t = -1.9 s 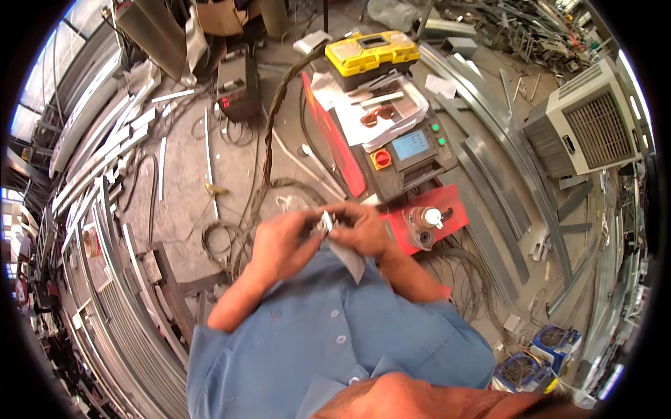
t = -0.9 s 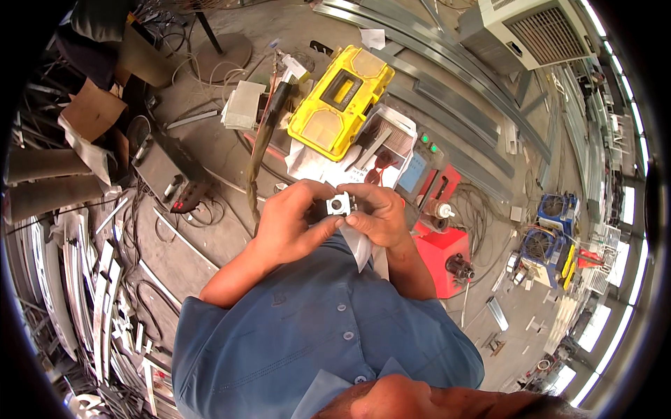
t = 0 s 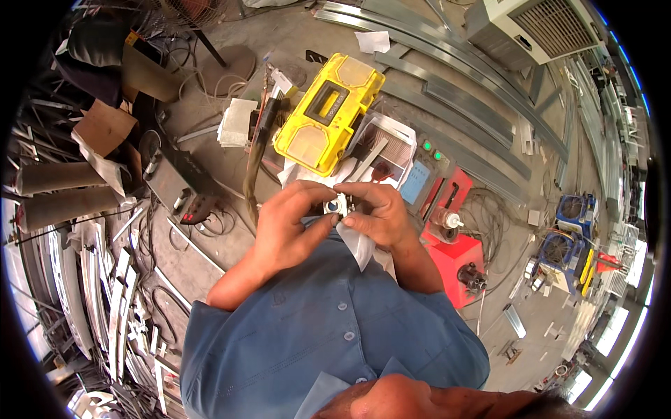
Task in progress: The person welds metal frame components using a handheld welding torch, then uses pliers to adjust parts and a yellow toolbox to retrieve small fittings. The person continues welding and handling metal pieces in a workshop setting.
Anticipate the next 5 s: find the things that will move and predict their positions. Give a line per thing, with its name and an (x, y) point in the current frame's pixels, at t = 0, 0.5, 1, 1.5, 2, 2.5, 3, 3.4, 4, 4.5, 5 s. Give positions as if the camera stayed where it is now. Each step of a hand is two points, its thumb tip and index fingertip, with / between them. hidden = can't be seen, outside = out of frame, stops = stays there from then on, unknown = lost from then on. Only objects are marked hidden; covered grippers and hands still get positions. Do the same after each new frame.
square metal lens holder: (335, 206) (322, 193) (298, 173) (377, 134) (420, 155) (356, 164) (316, 166) (319, 156) (309, 140) stops
small white ring: (332, 206) (321, 195) (299, 176) (279, 153) (310, 136) (320, 135) (329, 133) stops
translucent plastic packet: (358, 244) (342, 238) (322, 226) (377, 183) (411, 192) (357, 204) (327, 206) (329, 195) (338, 172) (322, 139) (318, 174)
left hand: (332, 217)/(329, 197) (318, 209)/(318, 183) (294, 185)/(290, 160) (277, 166)/(278, 149) (307, 144)/(306, 133) (324, 139)/(327, 126) (311, 175)/(316, 158) (310, 163)/(314, 150) (329, 173)/(328, 164) (318, 172)/(329, 146) (308, 157)/(305, 156)
right hand: (340, 220)/(336, 186) (329, 213)/(328, 177) (311, 201)/(312, 168) (376, 152)/(386, 129) (418, 165)/(421, 151) (357, 175)/(360, 159) (320, 178)/(321, 164) (321, 166)/(324, 154) (349, 155)/(358, 146) (334, 164)/(349, 143) (328, 159)/(329, 153)

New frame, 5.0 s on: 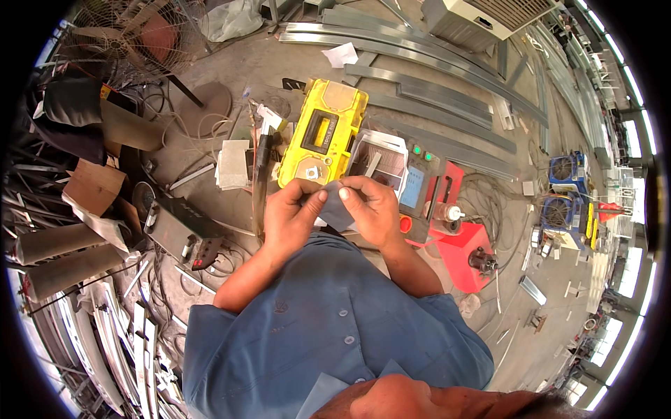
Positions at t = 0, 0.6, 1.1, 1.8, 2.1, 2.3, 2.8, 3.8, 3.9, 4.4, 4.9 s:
translucent plastic packet: (334, 207) (332, 225) (330, 238) (340, 249) (335, 252) (329, 251) (323, 260) (338, 249) (344, 250) (397, 234) (337, 225)
left hand: (322, 193)/(318, 193) (324, 212)/(320, 205) (318, 231)/(310, 226) (313, 233)/(312, 230) (315, 238)/(315, 229) (312, 243)/(306, 237) (307, 261)/(302, 254) (319, 254)/(316, 242) (319, 251)/(313, 240) (216, 205)/(221, 208) (323, 253)/(319, 224)
right hand: (341, 192)/(340, 185) (336, 210)/(339, 206) (336, 225)/(346, 222) (333, 238)/(328, 233) (333, 239)/(335, 232) (333, 240)/(336, 236) (332, 258)/(339, 249) (339, 252)/(338, 239) (338, 254)/(335, 241) (387, 234)/(391, 220) (340, 231)/(344, 202)

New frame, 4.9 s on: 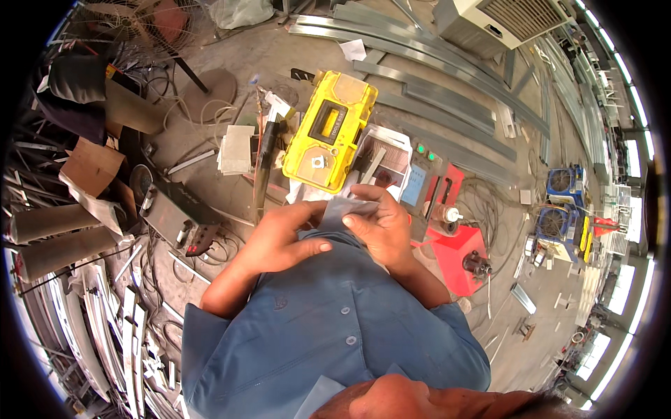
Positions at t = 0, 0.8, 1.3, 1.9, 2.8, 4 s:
translucent plastic packet: (344, 215) (337, 213) (336, 216) (329, 214) hidden hidden
small clear wrapped lens: hidden hidden hidden (360, 193) (329, 209) (332, 212)
left hand: (328, 242)/(326, 213) (334, 228)/(325, 220) (334, 230)/(331, 215) (313, 230)/(310, 213) (314, 205)/(318, 203) (318, 211)/(322, 213)
right hand: (347, 221)/(352, 193) (350, 214)/(354, 202) (349, 212)/(354, 207) (368, 187)/(368, 182) (343, 211)/(333, 193) (347, 197)/(339, 203)

